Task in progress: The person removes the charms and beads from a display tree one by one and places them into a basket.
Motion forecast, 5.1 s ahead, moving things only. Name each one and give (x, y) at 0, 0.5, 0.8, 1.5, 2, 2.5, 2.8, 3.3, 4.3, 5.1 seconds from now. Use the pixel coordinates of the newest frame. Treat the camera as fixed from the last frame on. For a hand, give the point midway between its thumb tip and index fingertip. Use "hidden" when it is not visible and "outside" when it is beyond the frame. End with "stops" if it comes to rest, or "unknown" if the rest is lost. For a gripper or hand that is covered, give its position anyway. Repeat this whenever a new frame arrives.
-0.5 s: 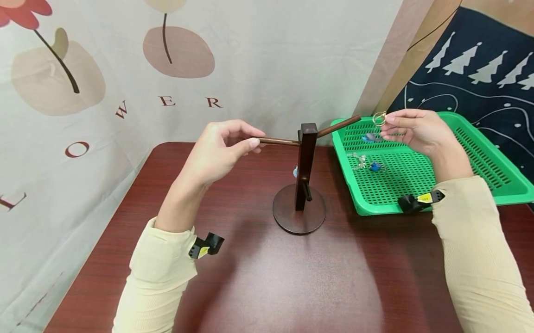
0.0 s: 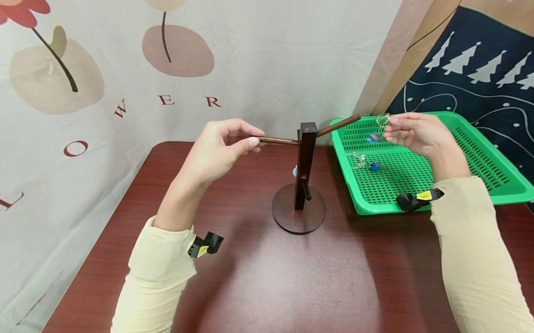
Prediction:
gray and blue charm with gold ring: (376, 136) (381, 144) (383, 148) (370, 172) stops
left hand: (253, 140) (253, 139) (253, 139) (254, 140) (254, 140) (253, 140) (254, 140) (255, 142) (301, 197) (292, 195)
right hand: (382, 119) (386, 127) (387, 131) (385, 120) (372, 110) (351, 108) (348, 113) (350, 115) stops

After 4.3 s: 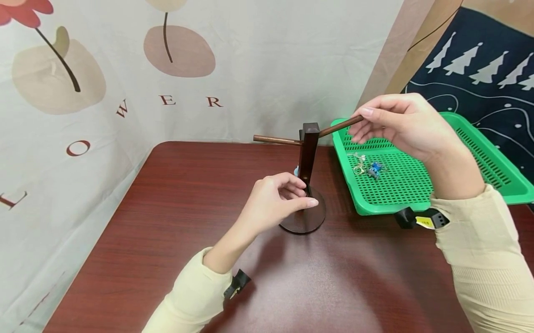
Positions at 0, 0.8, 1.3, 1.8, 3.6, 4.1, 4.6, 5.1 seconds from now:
light blue figure charm: (296, 171) (296, 171) (296, 171) (296, 171) (315, 185) (326, 181) (344, 168) (373, 152)
left hand: (303, 197) (294, 196) (273, 183) (266, 171) unknown
right hand: (351, 117) (355, 116) (349, 129) (342, 146) (311, 190) (321, 185) (339, 171) (368, 155)

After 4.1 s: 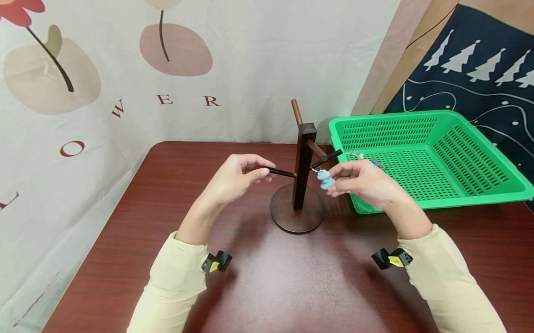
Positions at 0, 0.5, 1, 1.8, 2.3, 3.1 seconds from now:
light blue figure charm: (325, 179) (343, 166) (373, 149) (409, 143) (421, 152) (420, 169)
right hand: (320, 184) (339, 169) (367, 153) (407, 146) (419, 155) (420, 170)

